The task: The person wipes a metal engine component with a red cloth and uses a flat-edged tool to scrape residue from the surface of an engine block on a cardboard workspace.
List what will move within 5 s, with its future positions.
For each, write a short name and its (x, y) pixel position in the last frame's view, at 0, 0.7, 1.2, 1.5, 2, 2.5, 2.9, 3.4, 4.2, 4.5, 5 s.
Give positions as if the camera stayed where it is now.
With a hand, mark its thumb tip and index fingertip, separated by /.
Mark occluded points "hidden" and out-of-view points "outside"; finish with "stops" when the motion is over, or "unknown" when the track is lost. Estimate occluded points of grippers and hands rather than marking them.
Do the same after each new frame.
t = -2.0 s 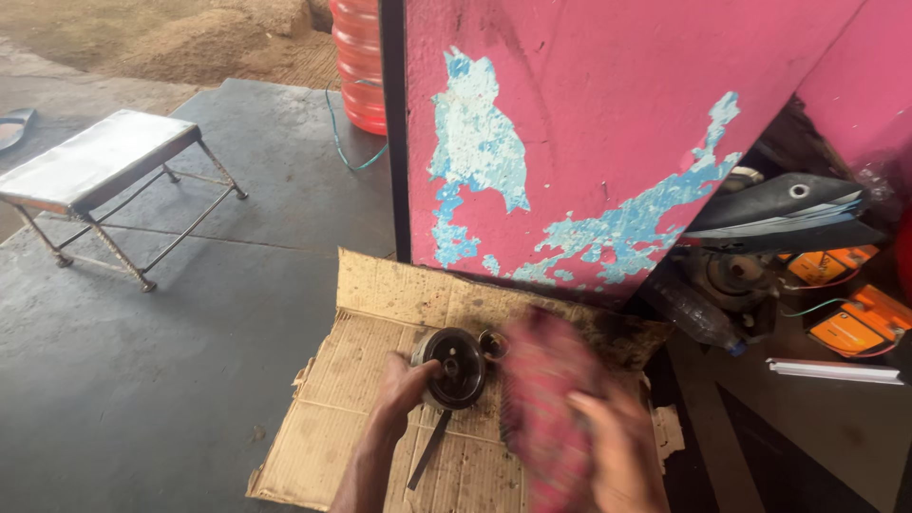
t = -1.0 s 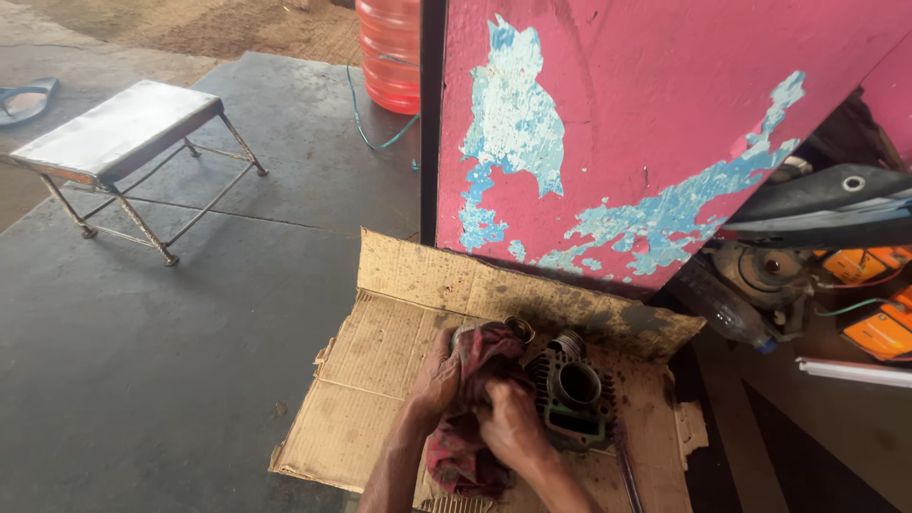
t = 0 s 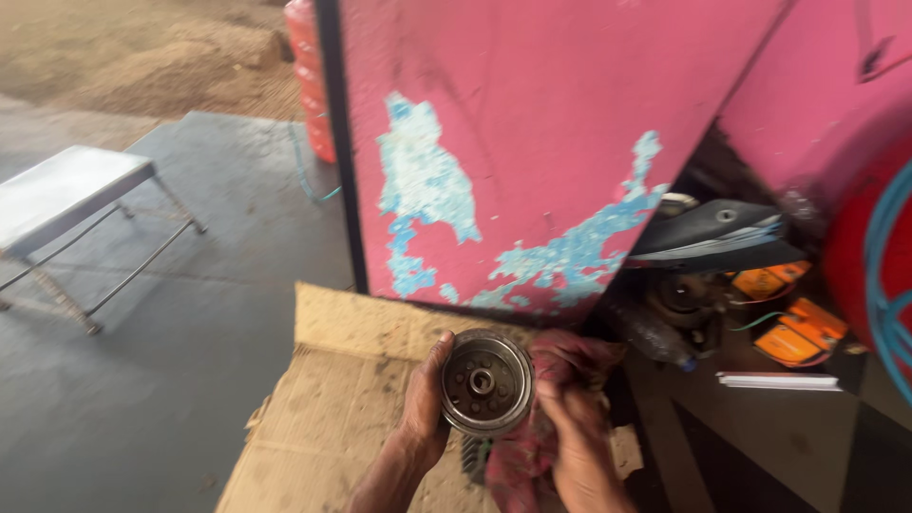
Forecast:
round metal flywheel rotor: (484, 382) (491, 374) (498, 423) (493, 419) (491, 394) (514, 399) (513, 413) (509, 433) (502, 437) (506, 403) (509, 398)
red patterned cloth: (544, 413) (528, 433) (534, 373) (529, 387) (486, 478) (496, 477) (623, 447) (532, 380) (527, 379) (526, 447) (505, 383)
left hand: (444, 335)/(476, 343) (465, 370)/(461, 340) (482, 371)/(494, 372) (488, 373)/(485, 380) (499, 380)/(469, 368) (515, 380)/(500, 375) (479, 353)/(506, 373) (493, 364)/(503, 377) (486, 368)/(511, 371) (471, 350)/(500, 363) (464, 353)/(492, 358)
right hand: (569, 395)/(564, 379) (551, 387)/(551, 396) (530, 420)/(528, 407) (541, 453)/(534, 437) (501, 433)/(491, 422) (520, 438)/(507, 424) (635, 448)/(619, 422) (549, 434)/(538, 419) (509, 390)/(506, 360) (544, 421)/(550, 390) (508, 440)/(529, 407)

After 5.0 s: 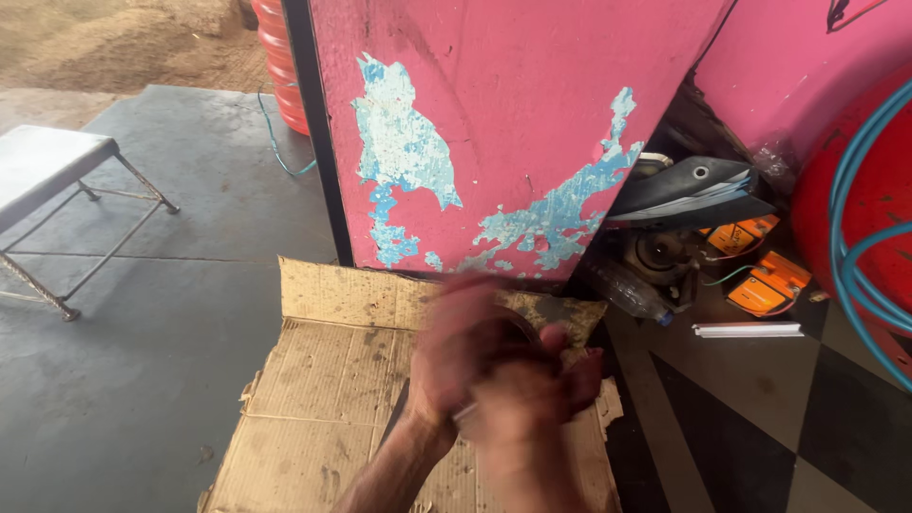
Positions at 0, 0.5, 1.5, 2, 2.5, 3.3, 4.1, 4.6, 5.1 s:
round metal flywheel rotor: (496, 363) (507, 375) (544, 374) (532, 377) (518, 381) (489, 357) (507, 358) (484, 359) (492, 363)
red patterned cloth: (492, 349) (507, 372) (577, 389) (476, 343) (545, 362) (602, 392) (516, 450) (572, 421) (466, 325)
left hand: (450, 322)/(478, 326) (461, 329)/(497, 332) (493, 318)/(526, 333) (484, 332)/(504, 346) (482, 327)/(505, 345) (423, 314)/(469, 317) (471, 318)/(491, 346) (422, 308)/(462, 314) (433, 320)/(457, 311)
right hand: (496, 403)/(515, 371) (494, 424)/(514, 376) (632, 343)/(609, 327) (463, 379)/(481, 333) (564, 305)/(538, 297) (605, 396)/(613, 370) (556, 402)/(531, 394) (634, 401)/(630, 408) (466, 341)/(475, 295)

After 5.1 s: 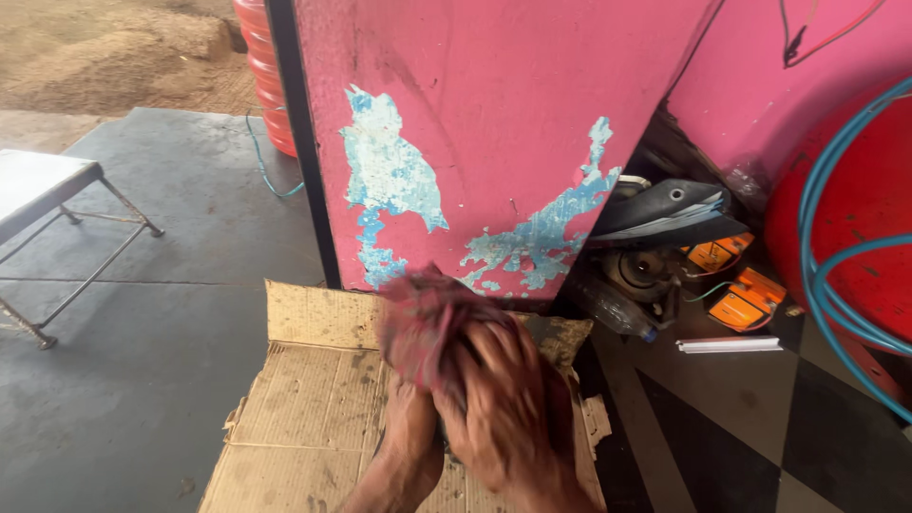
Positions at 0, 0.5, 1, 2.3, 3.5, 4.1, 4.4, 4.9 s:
round metal flywheel rotor: (484, 385) (492, 390) (502, 382) (456, 382) (460, 380) (452, 390) (442, 386) (439, 385)
red patterned cloth: (456, 349) (511, 482) (524, 401) (497, 423) (609, 403) (519, 396) (515, 369) (475, 381)
left hand: (425, 343)/(449, 333) (427, 339)/(472, 346) (466, 351)/(497, 347) (423, 338)/(474, 307) (398, 326)/(469, 329) (409, 330)/(471, 331) (405, 337)/(467, 335) (401, 341)/(458, 336)
right hand: (456, 366)/(465, 319) (559, 406)/(542, 395) (497, 396)/(522, 368) (495, 465)/(497, 417) (637, 401)/(641, 379) (534, 427)/(544, 364) (589, 368)/(587, 346) (478, 377)/(472, 346)

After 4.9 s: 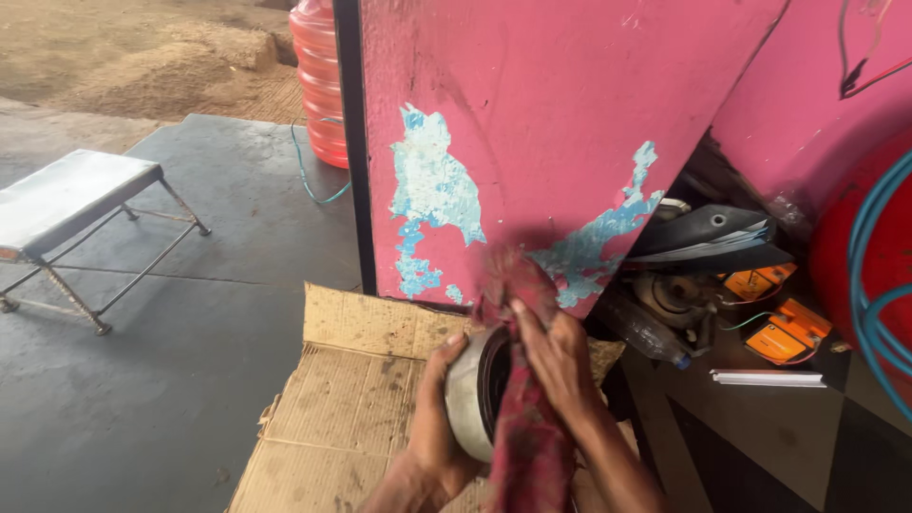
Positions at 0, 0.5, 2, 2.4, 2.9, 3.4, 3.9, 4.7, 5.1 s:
round metal flywheel rotor: (483, 393) (479, 373) (536, 373) (536, 374) (531, 375) (526, 371) (527, 375) (535, 376) (538, 382)
red patterned cloth: (524, 392) (526, 476) (597, 512) stops
left hand: (449, 347)/(503, 347) (429, 325)/(485, 326) (475, 337)/(533, 349) (477, 337)/(533, 342) (476, 339)/(528, 344) (468, 329)/(525, 338) (497, 356)/(517, 358) (509, 386)/(523, 353) (512, 379)/(487, 341)
right hand: (522, 389)/(516, 358) (499, 488)/(491, 462) (566, 363)/(582, 345) (560, 365)/(583, 353) (550, 363)/(576, 355) (550, 372)/(566, 354) (551, 377)/(569, 360) (571, 378)/(572, 367) (570, 389)/(572, 374)

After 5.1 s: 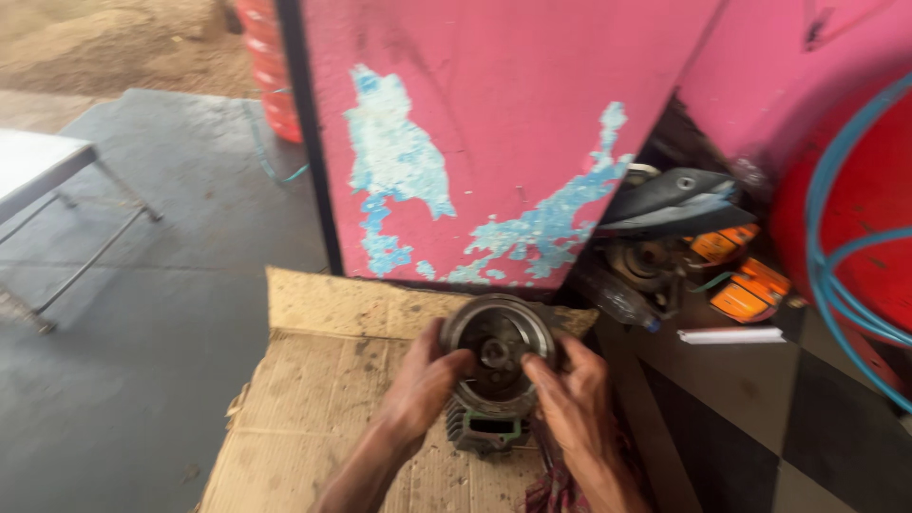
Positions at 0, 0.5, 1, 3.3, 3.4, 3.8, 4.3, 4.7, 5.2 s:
round metal flywheel rotor: (496, 353) (493, 369) (422, 348) (356, 379) stops
thin dark scraper blade: (330, 439) (330, 439) (330, 439) hidden hidden hidden (416, 439) (416, 456) (415, 482)
left hand: (468, 354)/(442, 317) (466, 370)/(459, 351) (403, 357)/(399, 337) (400, 400)/(386, 379) (385, 410)/(374, 387) (373, 440)/(369, 412) (402, 446)/(397, 442) (459, 429)/(450, 416) (382, 404)/(372, 395)
right hand: (526, 359)/(529, 343) (517, 374)/(519, 372) (560, 397)/(568, 392) unknown

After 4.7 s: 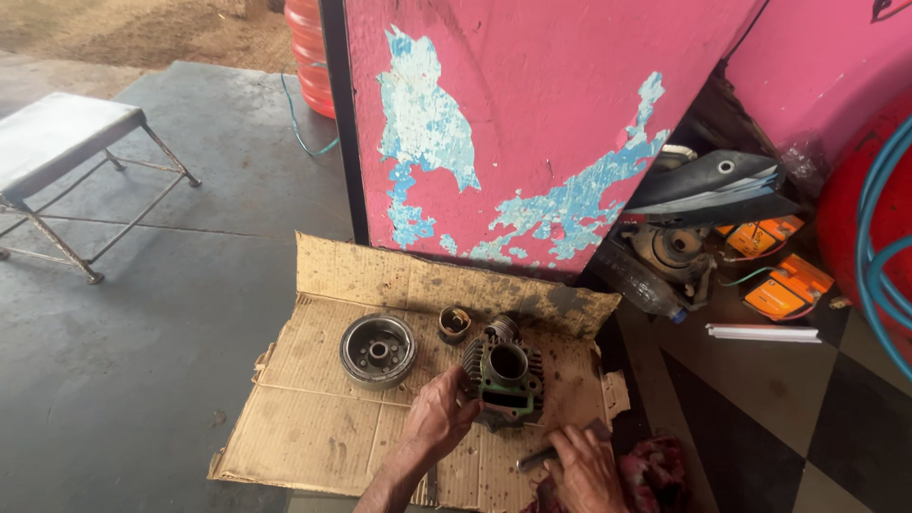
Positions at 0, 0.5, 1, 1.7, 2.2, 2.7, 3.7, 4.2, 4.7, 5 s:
round metal flywheel rotor: (378, 351) (380, 351) (406, 372) (395, 368) (388, 365) (390, 373) (409, 377) (408, 381) (403, 374) (411, 376)
red patterned cloth: (648, 475) (648, 475) (630, 471) (364, 364) (398, 401) (390, 429) (455, 392) (433, 349) (433, 379) (471, 397)
thin dark scraper blade: (431, 420) (429, 446) stops
left hand: (476, 403)/(468, 391) (402, 374)/(393, 364) (371, 333)/(394, 361) (351, 364)/(367, 357) (333, 359)/(370, 371) (326, 364)/(361, 366) (388, 358)/(369, 359) (384, 358)/(377, 366) (386, 355)/(368, 368) (392, 363)/(375, 369)
right hand: (552, 468)/(554, 441) (569, 460)/(587, 434) (625, 433)/(632, 409) (367, 315)/(367, 317) (364, 375)/(365, 359) (395, 421)/(404, 389) (466, 380)/(472, 344) (424, 387)/(418, 375) (427, 414)/(411, 388) (411, 415)/(407, 382)

